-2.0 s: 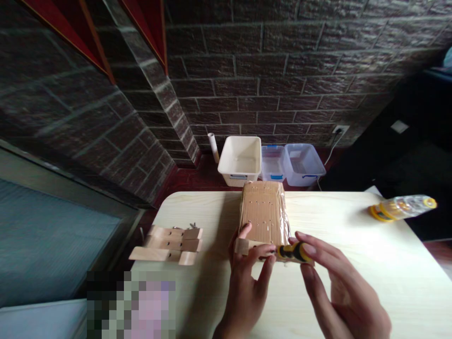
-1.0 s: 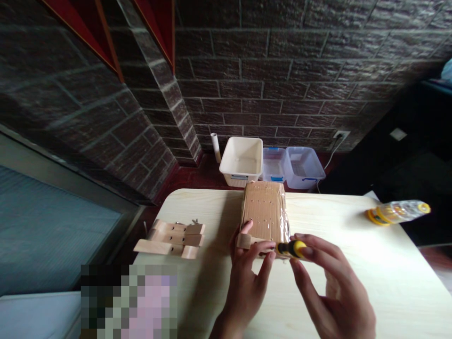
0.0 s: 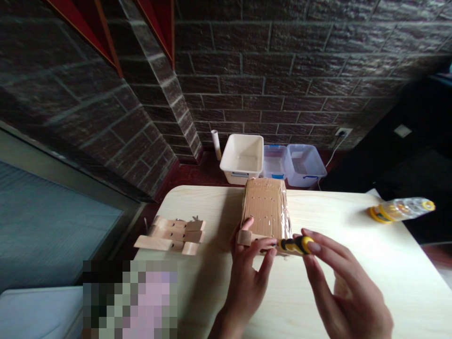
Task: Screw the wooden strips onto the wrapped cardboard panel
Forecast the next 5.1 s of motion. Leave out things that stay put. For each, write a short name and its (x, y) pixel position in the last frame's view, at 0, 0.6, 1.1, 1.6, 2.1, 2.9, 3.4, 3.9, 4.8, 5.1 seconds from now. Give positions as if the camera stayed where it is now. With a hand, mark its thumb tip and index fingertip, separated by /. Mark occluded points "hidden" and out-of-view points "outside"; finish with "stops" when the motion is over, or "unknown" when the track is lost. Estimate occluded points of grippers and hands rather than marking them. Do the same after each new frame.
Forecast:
left hand: (270, 252)/(273, 244) (270, 250)/(272, 240) (270, 252)/(266, 234) (270, 253)/(254, 225) (270, 252)/(261, 231) (269, 250)/(272, 245) (269, 251)/(275, 244) stops

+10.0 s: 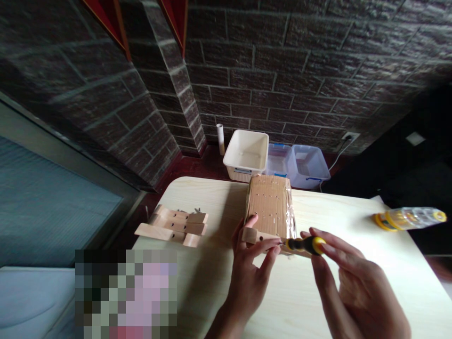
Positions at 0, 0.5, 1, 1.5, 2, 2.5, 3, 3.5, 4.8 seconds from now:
right hand: (314, 268)/(322, 254) (316, 269)/(323, 255) (314, 268)/(321, 255) (314, 268)/(321, 255) (316, 269)/(321, 257) (313, 267)/(319, 253) (311, 266)/(319, 249) (310, 262)/(319, 244) (307, 261)/(315, 239)

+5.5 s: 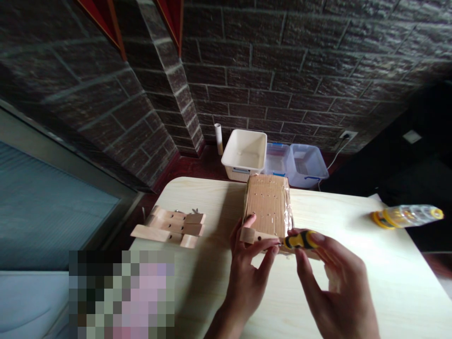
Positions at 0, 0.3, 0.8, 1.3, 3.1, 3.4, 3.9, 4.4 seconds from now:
yellow and black screwdriver: (300, 240) (301, 241) (300, 239) (304, 244) (304, 253) (298, 254) (288, 250) (285, 251)
right hand: (301, 260)/(312, 237) (301, 259)/(312, 238) (300, 257)/(311, 234) (305, 262)/(320, 239) (312, 253)/(313, 257) (303, 257)/(307, 257) (294, 250)/(299, 251) (283, 256)/(298, 247)

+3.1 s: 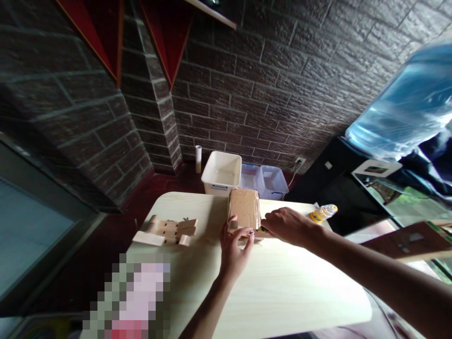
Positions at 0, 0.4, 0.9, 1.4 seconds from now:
yellow and black screwdriver: (265, 229) (262, 229) (256, 228) (255, 228)
right hand: (268, 228)/(269, 230) (264, 230)/(266, 231) (259, 226)/(262, 228) (254, 230)/(261, 226)

